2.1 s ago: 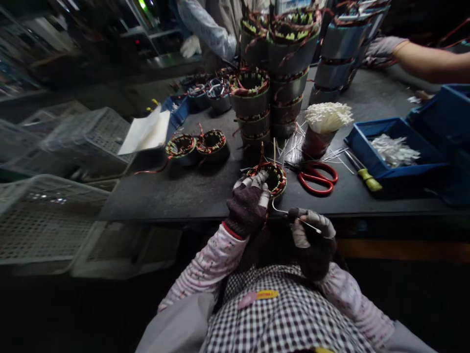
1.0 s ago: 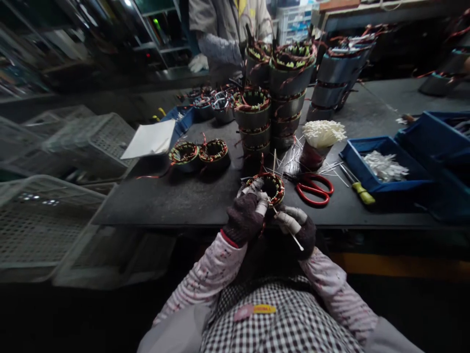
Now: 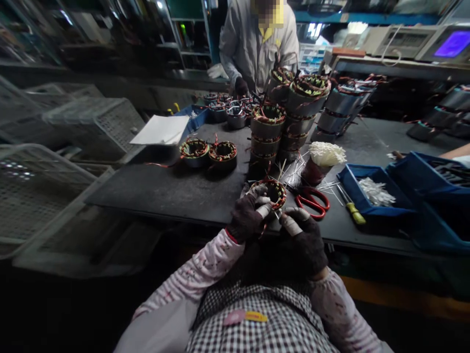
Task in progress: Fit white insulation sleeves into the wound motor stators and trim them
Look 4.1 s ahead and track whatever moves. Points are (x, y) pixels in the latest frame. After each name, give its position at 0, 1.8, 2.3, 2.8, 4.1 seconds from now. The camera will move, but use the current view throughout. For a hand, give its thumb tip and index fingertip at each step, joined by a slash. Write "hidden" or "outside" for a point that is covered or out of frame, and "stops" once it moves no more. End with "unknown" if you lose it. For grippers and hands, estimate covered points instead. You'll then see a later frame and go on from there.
red-handled scissors: (308, 200) (308, 200) (308, 200) (305, 205) (310, 217)
left hand: (271, 204)/(270, 192) (268, 199)/(272, 190) (271, 206)/(274, 190) (279, 203)/(279, 200) (272, 218)/(262, 182)

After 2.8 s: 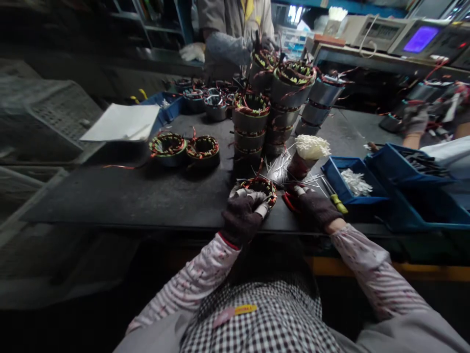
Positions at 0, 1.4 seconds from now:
red-handled scissors: (292, 200) (298, 213)
left hand: (267, 202)/(267, 199) (261, 217)/(248, 182)
right hand: (296, 199)/(294, 188) (294, 216)/(291, 200)

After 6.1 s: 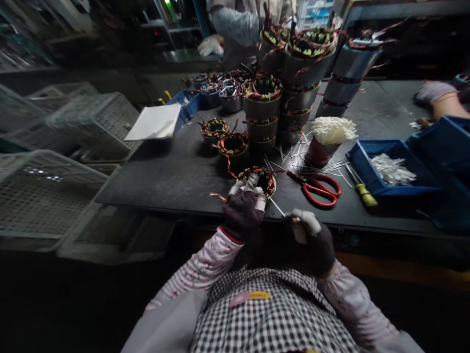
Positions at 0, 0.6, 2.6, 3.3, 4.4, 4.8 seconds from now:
wound motor stator: (256, 186) (255, 184) (263, 192) (262, 193) (267, 188) (269, 188)
thin white sleeve strip: (272, 198) (269, 192) hidden (296, 182) hidden hidden
thin white sleeve strip: hidden hidden hidden hidden (292, 216) (280, 206)
left hand: (263, 194)/(262, 189) (266, 194)/(268, 190) (261, 209)/(256, 191) (255, 198)/(263, 188) (267, 197)/(269, 188) (271, 195)/(270, 191)

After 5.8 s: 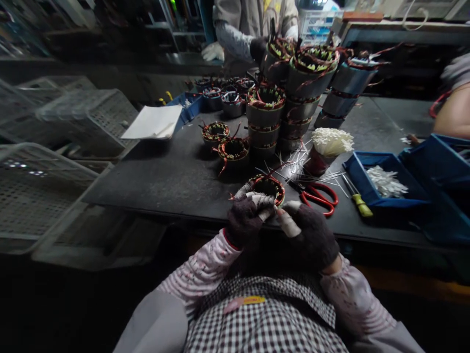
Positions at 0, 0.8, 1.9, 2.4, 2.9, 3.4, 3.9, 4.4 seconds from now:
thin white sleeve strip: (277, 208) (280, 213) (284, 211) (305, 176) (299, 200) (289, 165) (281, 156) (280, 154)
left hand: (273, 207)/(274, 205) (279, 209)/(276, 203) (277, 210)/(277, 207) (277, 212)/(281, 209) (257, 201)/(268, 207) (268, 197)/(273, 191) (270, 195)/(275, 182) (270, 198)/(271, 192)
right hand: (277, 209)/(274, 210) (286, 217)/(281, 218) (285, 210)/(278, 211) (268, 188)/(264, 196) (347, 151)/(351, 156) (384, 165)/(378, 166) (299, 247)/(300, 239) unknown

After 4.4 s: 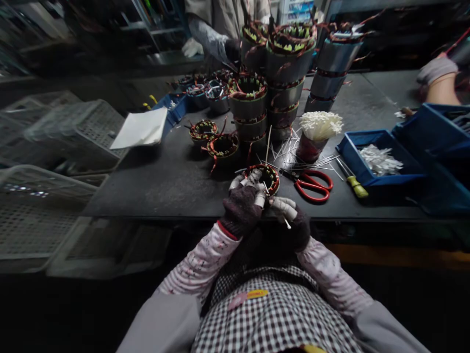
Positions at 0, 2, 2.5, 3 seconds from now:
thin white sleeve strip: hidden (274, 190) (298, 158) (268, 178)
left hand: (262, 190)/(264, 184) (266, 196)/(265, 193) (276, 204)/(272, 191) (270, 194)/(269, 187)

